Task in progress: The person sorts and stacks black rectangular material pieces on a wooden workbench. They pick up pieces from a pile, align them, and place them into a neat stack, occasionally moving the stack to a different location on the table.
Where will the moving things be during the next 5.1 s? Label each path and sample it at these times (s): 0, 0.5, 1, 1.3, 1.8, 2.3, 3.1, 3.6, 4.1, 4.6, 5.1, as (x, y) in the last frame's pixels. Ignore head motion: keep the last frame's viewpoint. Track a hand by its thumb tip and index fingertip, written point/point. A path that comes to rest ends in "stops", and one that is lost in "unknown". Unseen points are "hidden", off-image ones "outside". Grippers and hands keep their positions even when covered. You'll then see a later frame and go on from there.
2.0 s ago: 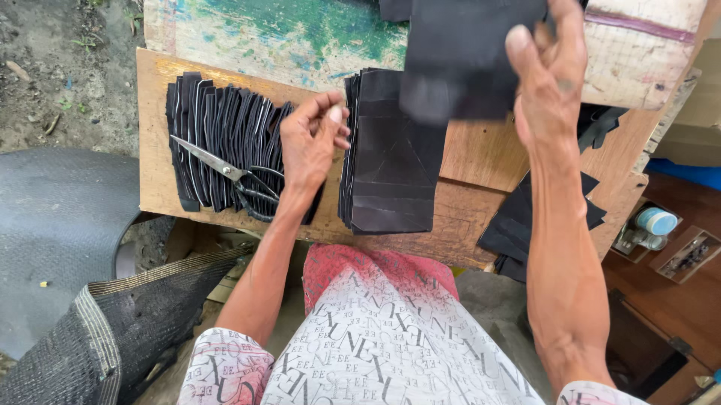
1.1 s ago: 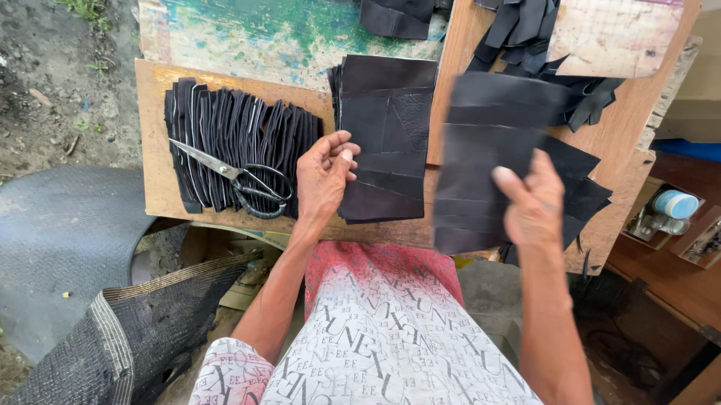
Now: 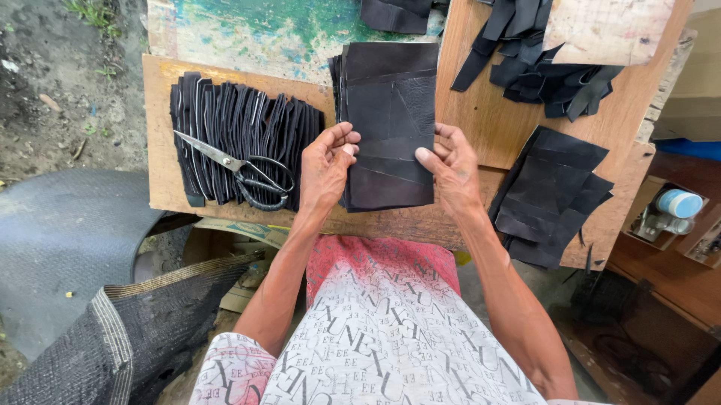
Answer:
black patchwork sheet: (390, 126) (539, 183) (540, 189) (540, 189) (540, 189) (540, 189) hidden hidden hidden hidden hidden
black patchwork sheet: hidden (385, 124) (387, 124) (387, 135) (390, 156) (421, 168) (517, 171) (517, 171) (517, 171) (517, 171) hidden
black patchwork sheet: hidden hidden hidden hidden (379, 72) (379, 72) (379, 72) (403, 132) (394, 9) stops
black patchwork sheet: hidden hidden hidden hidden hidden hidden hidden (353, 92) (353, 92) (386, 119) (534, 168)
left hand: (351, 148)/(350, 126) (336, 147)/(336, 125) (349, 145)/(346, 129) (363, 155)/(355, 121) (368, 119)/(368, 103) (363, 120)/(354, 89) (341, 141)/(331, 106) (350, 137)/(341, 108) (333, 146)/(324, 117) (343, 148)/(337, 116) (335, 142)/(329, 118)
right hand: (421, 153)/(429, 126) (556, 200)/(580, 180) (431, 163)/(427, 146) (430, 153)/(443, 131) (420, 170)/(418, 154) (442, 193)/(448, 158) (421, 160)/(425, 132) (420, 154)/(428, 126) (470, 56)/(468, 39) (421, 137)/(426, 114) (531, 183)/(547, 157)

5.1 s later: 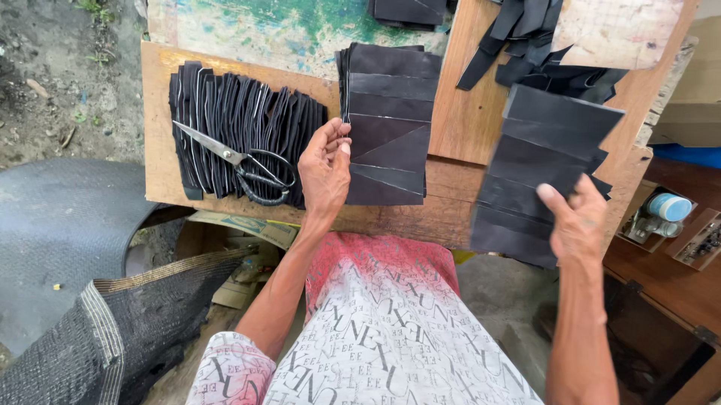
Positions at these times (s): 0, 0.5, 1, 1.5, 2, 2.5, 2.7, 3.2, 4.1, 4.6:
black patchwork sheet: (390, 126) (390, 126) (519, 164) (525, 180) hidden hidden hidden hidden hidden hidden
black patchwork sheet: hidden hidden (386, 131) (386, 131) (514, 177) (530, 183) (530, 183) (530, 183) hidden hidden
black patchwork sheet: hidden hidden hidden hidden (389, 128) (389, 128) (388, 126) (402, 141) (537, 183) (537, 183)
left hand: (344, 144)/(338, 119) (345, 153)/(339, 122) (345, 149)/(341, 122) (340, 153)/(333, 125) (346, 148)/(342, 125) (344, 149)/(338, 119) (342, 144)/(333, 116) (381, 166)/(372, 119) (346, 149)/(335, 125) (351, 148)/(342, 122)
right hand: (538, 189)/(553, 164) (430, 162)/(436, 136) (531, 187)/(542, 164) (421, 165)/(425, 143) (511, 205)/(529, 174) (434, 169)/(431, 147) (424, 160)/(426, 135) (436, 152)/(442, 127) (425, 172)/(428, 147) (400, 131)/(406, 116)

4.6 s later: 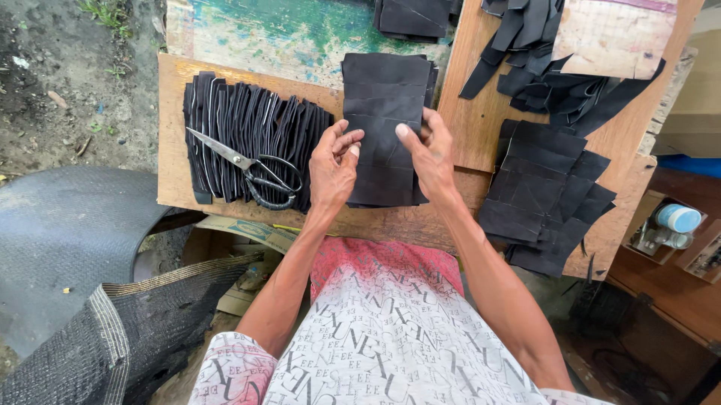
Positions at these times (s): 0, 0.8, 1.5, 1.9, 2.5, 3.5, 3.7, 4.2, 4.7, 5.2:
black patchwork sheet: (384, 129) (458, 179) (510, 183) hidden hidden hidden hidden hidden hidden hidden
black patchwork sheet: hidden (387, 127) (388, 129) (523, 168) (510, 138) (510, 138) (510, 138) (510, 138) (510, 138) hidden
black patchwork sheet: hidden hidden hidden (386, 124) (387, 126) (534, 189) (534, 189) (534, 189) (534, 189) hidden
black patchwork sheet: hidden hidden hidden hidden hidden (395, 129) (395, 129) (395, 129) (389, 131) (507, 179)
left hand: (354, 147)/(346, 123) (362, 139)/(354, 115) (342, 148)/(334, 118) (338, 143)/(331, 117) (345, 141)/(335, 117) (346, 140)/(342, 118) (353, 146)/(347, 121) (352, 144)/(340, 115) (374, 146)/(368, 133) (344, 143)/(340, 120)
right hand: (403, 131)/(409, 117) (475, 175)/(480, 152) (409, 158)/(422, 149) (539, 191)/(558, 172) (432, 157)/(431, 138) (522, 196)/(523, 180) (438, 170)/(436, 152) (430, 167)/(424, 146) (426, 153)/(432, 132) (519, 187)/(534, 165)

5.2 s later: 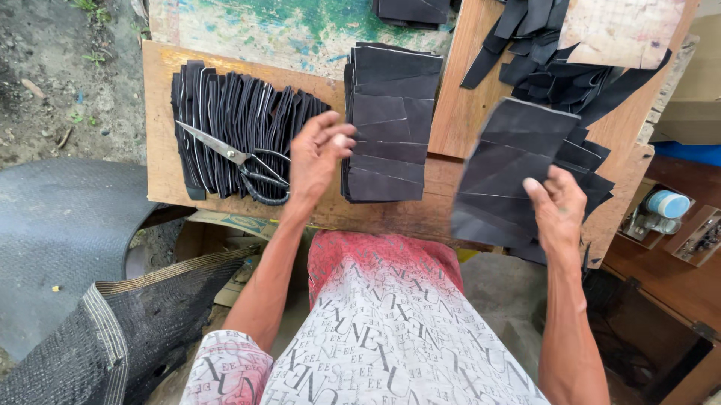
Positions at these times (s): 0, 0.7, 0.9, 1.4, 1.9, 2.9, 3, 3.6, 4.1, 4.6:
black patchwork sheet: (391, 124) (398, 127) (409, 130) (532, 170) (532, 170) (532, 170) (532, 170) (532, 170) hidden hidden
black patchwork sheet: hidden hidden hidden (384, 132) (394, 137) (417, 20) stops
black patchwork sheet: hidden hidden hidden hidden hidden (395, 132) (398, 132) (438, 136) (525, 173) (534, 183)
left hand: (342, 138)/(336, 113) (350, 146)/(343, 114) (360, 149)/(353, 119) (352, 138)/(338, 117) (372, 154)/(365, 133) (376, 143)/(370, 119) (380, 149)/(375, 117) (410, 157)/(404, 117) (351, 134)/(346, 114) (342, 148)/(332, 119)
right hand: (522, 181)/(537, 158) (429, 153)/(438, 137) (426, 152)/(432, 135) (498, 174)/(502, 157) (422, 158)/(422, 141) (418, 150)/(421, 138) (421, 146)/(425, 129) (455, 159)/(461, 136) (474, 176)/(483, 144) (446, 171)/(444, 153)

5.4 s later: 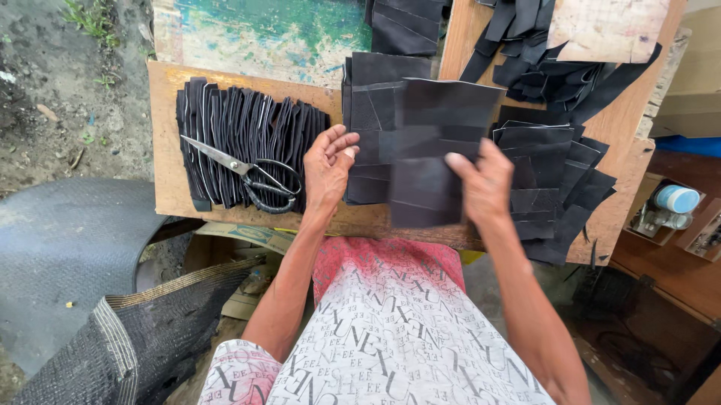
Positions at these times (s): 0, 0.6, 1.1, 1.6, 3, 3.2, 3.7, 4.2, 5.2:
black patchwork sheet: (439, 153) (517, 193) (517, 193) hidden hidden hidden hidden hidden hidden
black patchwork sheet: (376, 126) (392, 127) (424, 138) (564, 166) (564, 166) (564, 166) (564, 166) (564, 166) hidden
black patchwork sheet: hidden hidden (378, 126) (378, 126) (438, 63) (426, 23) stops
black patchwork sheet: hidden hidden hidden hidden (389, 141) (389, 141) (389, 131) (466, 162) (530, 182)
left hand: (350, 152)/(344, 129) (355, 154)/(348, 126) (357, 150)/(350, 128) (342, 151)/(333, 124) (346, 108)/(332, 82) (330, 143)/(321, 114) (348, 145)/(339, 123) (371, 156)/(371, 141) (351, 149)/(338, 119)
right hand: (449, 161)/(457, 138) (419, 153)/(430, 140) (439, 158)/(446, 133) (459, 172)/(459, 153) (467, 64)/(470, 31) (452, 103)/(447, 88) (425, 147)/(422, 131) (493, 170)/(492, 147) (416, 155)/(421, 139)

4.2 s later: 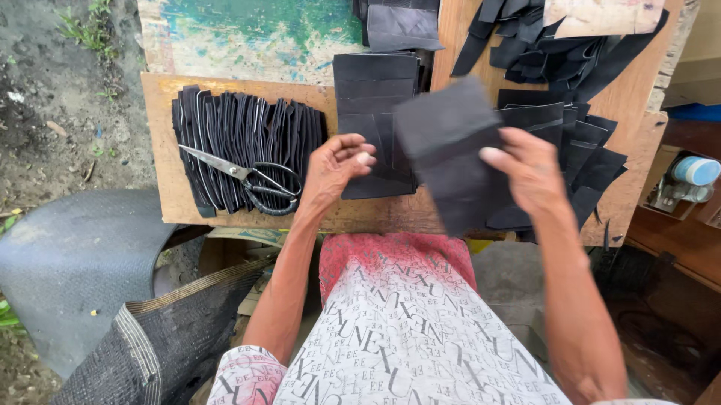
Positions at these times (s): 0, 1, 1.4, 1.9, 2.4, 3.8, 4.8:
black patchwork sheet: (456, 155) (528, 168) hidden hidden hidden hidden hidden
black patchwork sheet: (374, 121) (373, 131) (491, 148) (517, 172) stops
black patchwork sheet: hidden hidden (378, 125) (378, 125) (387, 135) (410, 107) (400, 12)
black patchwork sheet: hidden hidden hidden hidden hidden (374, 170) (382, 130)
left hand: (364, 156)/(362, 141) (343, 151)/(329, 123) (335, 143)/(330, 124) (337, 148)/(326, 123) (360, 147)/(358, 137) (331, 123)/(313, 86) (337, 140)/(328, 117)
right hand: (488, 160)/(486, 135) (409, 151)/(413, 135) (506, 161)/(513, 136) (417, 164)/(414, 140) (418, 148)/(417, 131) (472, 127)/(481, 105) (408, 148)/(410, 132)

